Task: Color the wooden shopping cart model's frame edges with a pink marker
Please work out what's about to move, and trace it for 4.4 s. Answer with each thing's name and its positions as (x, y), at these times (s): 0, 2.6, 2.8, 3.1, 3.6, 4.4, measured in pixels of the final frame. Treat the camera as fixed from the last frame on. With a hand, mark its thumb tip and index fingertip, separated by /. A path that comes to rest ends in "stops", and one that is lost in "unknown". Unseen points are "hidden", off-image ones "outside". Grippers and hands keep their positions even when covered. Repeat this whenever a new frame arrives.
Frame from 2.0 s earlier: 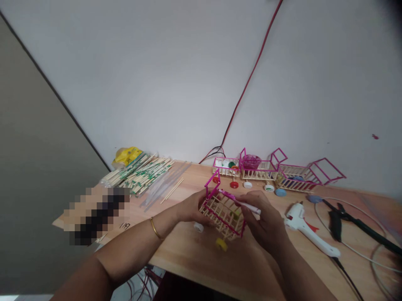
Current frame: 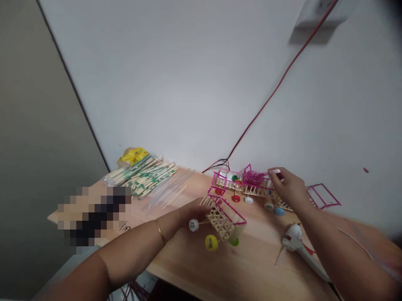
pink and white marker: (269, 173) (247, 207) stops
left hand: (196, 220)/(209, 210) (222, 207)/(232, 206) (221, 207)/(231, 205) (219, 213)/(231, 210) (215, 213)/(222, 209) (213, 214)/(229, 211)
right hand: (269, 170)/(268, 172) (246, 208)/(244, 206) (246, 209)/(244, 206) stops

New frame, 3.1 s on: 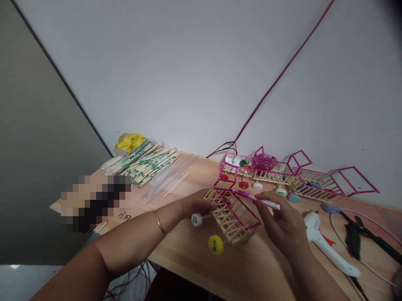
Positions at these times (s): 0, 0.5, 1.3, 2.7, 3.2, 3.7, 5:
wooden shopping cart model with pink edges and yellow, green and white wheels: (233, 217) (232, 217) (232, 218) (234, 230) hidden hidden (234, 228)
pink and white marker: (258, 199) (257, 200) (257, 201) (261, 208) stops
left hand: (222, 208)/(238, 202) (218, 206)/(227, 199) (215, 209)/(235, 202) (177, 225)/(199, 211) unknown
right hand: (257, 201)/(256, 198) (256, 203)/(253, 197) (255, 203)/(254, 198) (265, 219)/(259, 207) stops

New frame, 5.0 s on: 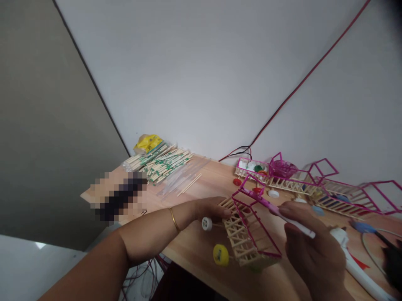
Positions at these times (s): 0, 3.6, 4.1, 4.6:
pink and white marker: (278, 214) (266, 217) (298, 211) (291, 204)
left hand: (233, 218)/(247, 217) (213, 218)/(236, 219) (221, 220)/(237, 217) (228, 220)/(250, 220)
right hand: (280, 222)/(274, 210) (273, 224)/(266, 216) (303, 225)/(297, 211) (297, 216)/(291, 204)

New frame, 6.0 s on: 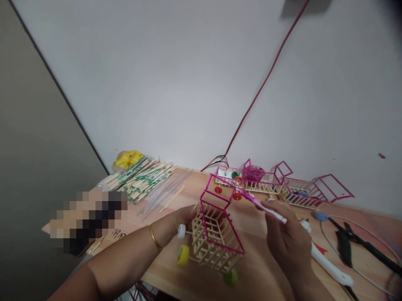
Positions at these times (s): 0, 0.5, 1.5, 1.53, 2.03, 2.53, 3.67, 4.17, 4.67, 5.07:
wooden shopping cart model with pink edges and yellow, green and white wheels: (217, 235) (214, 237) (214, 219) (214, 219) (218, 210) (217, 219) (218, 226) (218, 227) (221, 225) (222, 217)
pink and white marker: (260, 205) (267, 207) (250, 203) (250, 203) (254, 199) (264, 197) (246, 204) (244, 205) (249, 203) (252, 202)
right hand: (268, 213)/(262, 203) (271, 213)/(265, 203) (244, 234)/(249, 210) (244, 236)/(250, 211) (241, 228)/(252, 208) (249, 217)/(262, 201) (238, 218)/(239, 206) (236, 218)/(238, 207) (239, 218)/(243, 204) (242, 214)/(244, 204)

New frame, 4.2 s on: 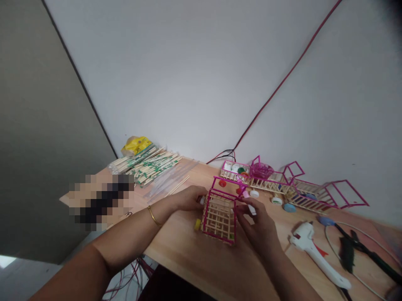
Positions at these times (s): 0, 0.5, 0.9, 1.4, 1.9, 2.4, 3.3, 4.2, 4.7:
wooden shopping cart model with pink edges and yellow, green and white wheels: (219, 217) (222, 215) (224, 208) (227, 204) (223, 197) (224, 200) (226, 201) (228, 204) (229, 207)
pink and white marker: (247, 199) (253, 198) (256, 197) (256, 196) (267, 198) (261, 205) (261, 204) (248, 208) (244, 207)
right hand: (238, 211)/(241, 200) (241, 211)/(246, 199) (245, 208)/(248, 198) (246, 206)/(251, 197) (265, 206)/(265, 198) (267, 211)/(260, 203) (266, 208)/(259, 202) (252, 217)/(244, 207) (246, 214)/(241, 206)

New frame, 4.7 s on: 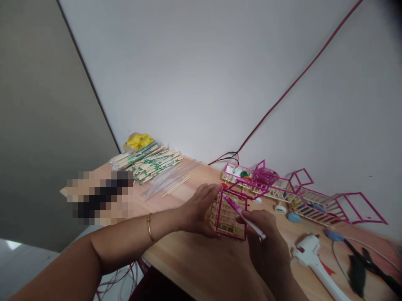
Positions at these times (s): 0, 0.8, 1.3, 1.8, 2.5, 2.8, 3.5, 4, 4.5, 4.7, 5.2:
wooden shopping cart model with pink edges and yellow, green and white wheels: (229, 214) (229, 212) (231, 216) (230, 216) (230, 213) (229, 213) (229, 212) (228, 210) (227, 209) stops
pink and white marker: (244, 217) (242, 224) (251, 218) (252, 216) (261, 216) (261, 217) (264, 215) (270, 217) (268, 220) (271, 223) (272, 227)
right hand: (246, 225)/(241, 215) (246, 231)/(241, 221) (253, 222)/(247, 213) (254, 222)/(250, 213) (262, 222)/(255, 211) (262, 222)/(255, 213) (266, 221)/(260, 213) (272, 222)/(265, 213) (271, 224)/(264, 216) (274, 226)/(266, 219) (275, 229)/(267, 222)

